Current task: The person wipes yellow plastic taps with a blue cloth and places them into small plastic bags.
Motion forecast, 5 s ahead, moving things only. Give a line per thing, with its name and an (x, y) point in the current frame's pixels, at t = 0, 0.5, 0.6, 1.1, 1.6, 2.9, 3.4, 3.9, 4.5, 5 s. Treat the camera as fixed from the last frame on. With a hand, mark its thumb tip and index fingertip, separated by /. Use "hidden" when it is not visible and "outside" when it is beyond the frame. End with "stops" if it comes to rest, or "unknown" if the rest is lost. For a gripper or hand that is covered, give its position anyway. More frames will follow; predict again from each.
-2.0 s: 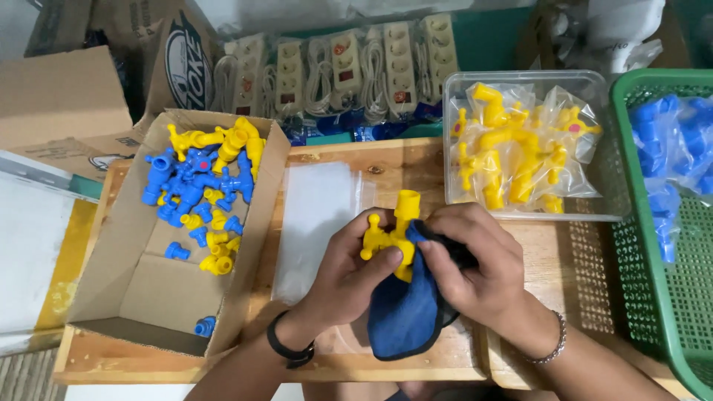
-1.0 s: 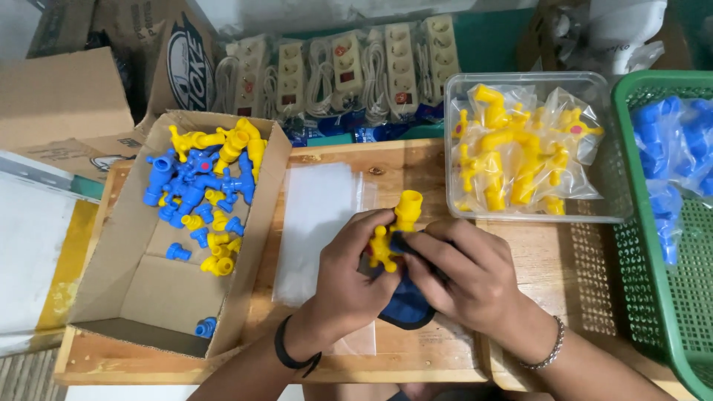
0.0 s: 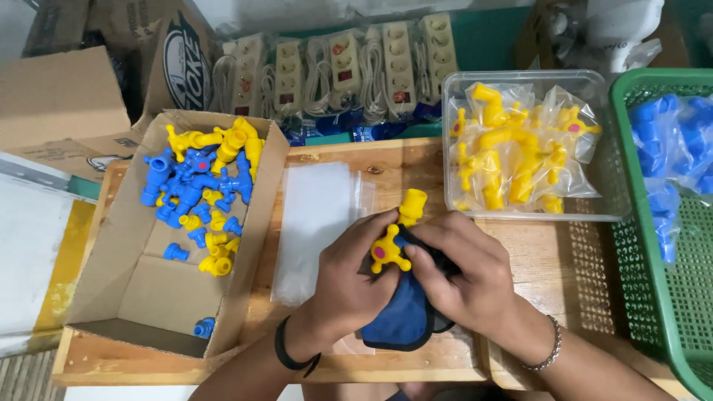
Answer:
yellow plastic tap: (394, 236) (385, 222) (395, 226) (395, 232) (399, 236) (389, 234) (394, 239) (384, 223) (374, 213) (377, 214)
blue cloth with black edge: (405, 306) (397, 310) (403, 293) (406, 300) (413, 292) (409, 290) (401, 312) (408, 294) (390, 288) (391, 296)
left hand: (390, 256)/(396, 214) (386, 249)/(384, 201) (384, 251)/(395, 204) (399, 252)/(400, 211) (397, 249)/(399, 216) (402, 251)/(392, 218) (407, 257)/(401, 222) (388, 239)/(379, 209) (373, 233)/(367, 203) (382, 236)/(371, 197)
right hand: (412, 251)/(410, 232) (405, 256)/(405, 240) (424, 240)/(427, 226) (427, 249)/(432, 231) (430, 241)/(431, 222) (431, 242)/(436, 226) (435, 239)/(442, 222) (437, 233)/(440, 214) (400, 264)/(401, 237) (407, 257)/(404, 237)

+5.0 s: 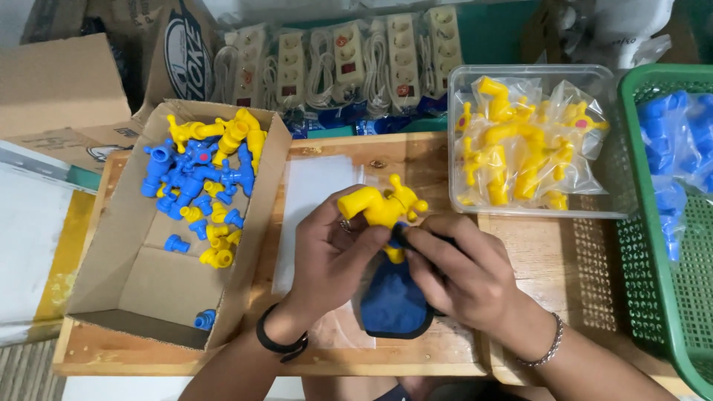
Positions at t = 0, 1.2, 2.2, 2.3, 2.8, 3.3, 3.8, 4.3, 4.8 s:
yellow plastic tap: (382, 209) (348, 229) (320, 219) (308, 220) (299, 227) (364, 244) (341, 220) (358, 243) (378, 230)
blue cloth with black edge: (398, 292) (411, 279) stops
small clear plastic bag: hidden (331, 275) (345, 269) (346, 261) (367, 214) (371, 207) (365, 215) (358, 245) (354, 265)
left hand: (387, 231)/(376, 192) (348, 245)/(346, 222) (326, 238)/(322, 204) (317, 235)/(306, 206) (299, 243)/(300, 206) (360, 252)/(376, 231) (334, 234)/(342, 204) (358, 261)/(362, 224) (349, 252)/(342, 221)
right hand: (412, 253)/(409, 232) (363, 273)/(368, 271) (359, 247)/(354, 250) (371, 227)/(366, 232) (395, 177)/(387, 188) (394, 181)/(385, 191) (387, 226)/(394, 198) (357, 258)/(361, 230) (386, 245)/(394, 216)

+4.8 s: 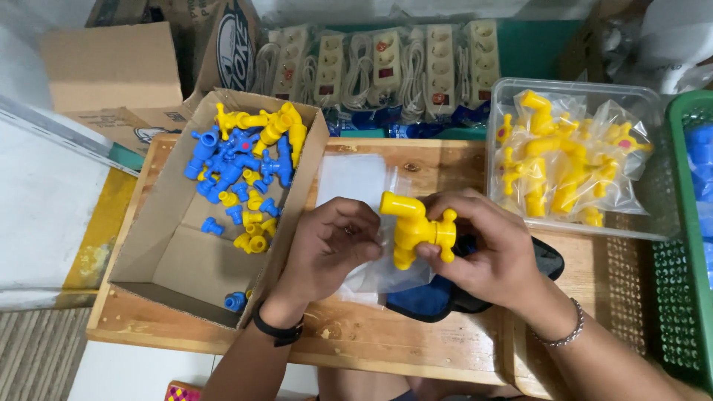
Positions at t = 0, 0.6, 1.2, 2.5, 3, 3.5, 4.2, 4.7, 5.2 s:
yellow plastic tap: (414, 229) (463, 186) (477, 187) (434, 205) (410, 228) (412, 225) (394, 227) (390, 240) (372, 229)
small clear plastic bag: (388, 262) (384, 251) (402, 260) (378, 268) (346, 272) (366, 256) (388, 286) (395, 299) (384, 299)
left hand: (382, 249)/(377, 218) (382, 240)/(377, 213) (380, 260)/(380, 232) (373, 256)/(369, 227) (354, 234)/(339, 212) (362, 235)/(364, 195) (392, 250)/(378, 187) (392, 254)/(394, 214) (362, 243)/(377, 212)
right hand: (421, 245)/(432, 217) (462, 205)/(481, 186) (487, 207)/(511, 183) (442, 224)/(465, 196) (414, 242)/(429, 216) (414, 245)/(430, 216) (411, 245)/(404, 217) (402, 255)/(400, 232) (395, 282)/(395, 252)

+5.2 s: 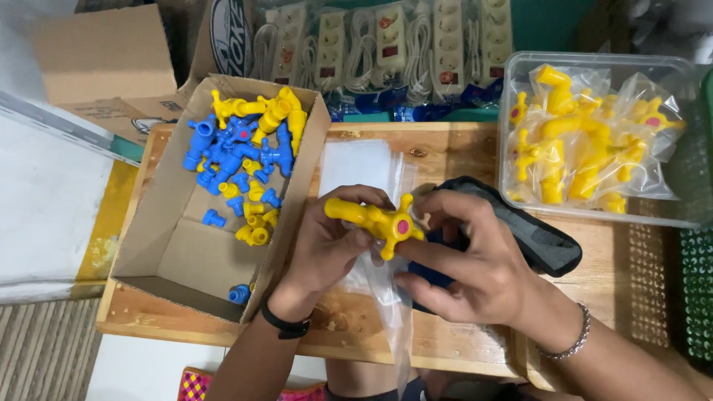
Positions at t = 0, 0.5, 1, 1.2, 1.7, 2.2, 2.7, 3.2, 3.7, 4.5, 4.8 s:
yellow plastic tap: (377, 222) (378, 225) (369, 232) (372, 235) (387, 236) (384, 245) (402, 253) (419, 245) (412, 259) (403, 261) (453, 255)
small clear plastic bag: (390, 295) (373, 290) (366, 278) (372, 280) (407, 277) (427, 267) (422, 250) (433, 258) (419, 255) (416, 250) (450, 250)
left hand: (366, 237)/(382, 203) (357, 228)/(382, 207) (341, 233)/(370, 220) (347, 236)/(374, 222) (377, 242)/(392, 221) (373, 261)/(387, 240) (402, 266)/(410, 247) (411, 260)/(414, 220) (386, 246)/(393, 231) (395, 230)/(403, 217) (448, 270)/(428, 246)
right hand: (401, 277)/(401, 246) (416, 266)/(412, 246) (409, 262)/(418, 249) (426, 270)/(424, 252) (438, 258)/(429, 237) (441, 223)/(437, 212) (464, 235)/(452, 228) (465, 204)/(455, 207) (476, 211)/(472, 204) (456, 261)/(459, 252) (477, 263)/(456, 253)

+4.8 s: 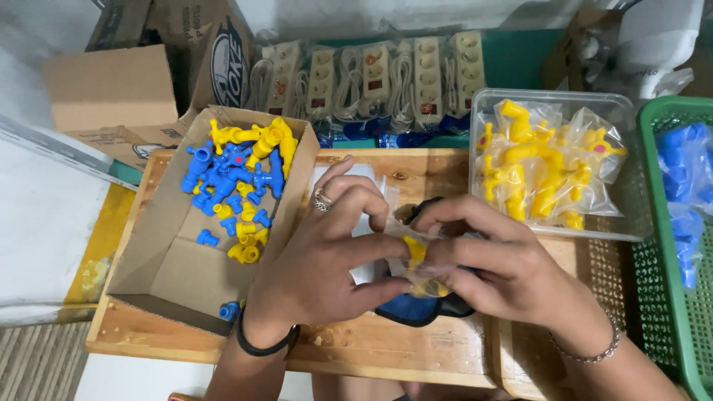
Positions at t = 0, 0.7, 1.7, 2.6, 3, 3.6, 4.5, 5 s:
yellow plastic tap: (422, 265) (425, 256) (407, 262) (396, 246) (383, 253) (397, 263) (377, 275) (386, 254)
small clear plastic bag: (419, 261) (419, 239) (418, 228) (410, 214) (392, 226) (406, 225) (377, 236) (398, 229)
left hand: (417, 279)/(401, 257) (417, 279)/(401, 169) (416, 245)/(407, 251) (393, 218)/(394, 235) (361, 199)/(387, 224) (367, 212)/(385, 246) (328, 206)/(322, 196) (400, 250)/(394, 210)
right hand: (441, 271)/(425, 263) (434, 244)/(483, 254) (486, 198)/(491, 182) (416, 226)/(425, 237) (401, 266)/(423, 221) (414, 232)/(402, 211) (403, 265)/(389, 233) (417, 260)/(405, 207)

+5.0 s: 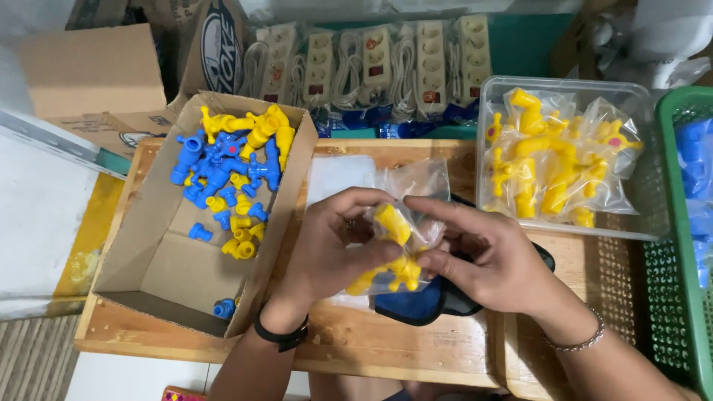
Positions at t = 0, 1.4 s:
yellow plastic tap: (388, 253) (385, 234)
left hand: (403, 248)/(396, 205) (404, 223)/(379, 205)
right hand: (420, 258)/(409, 203) (395, 273)/(403, 232)

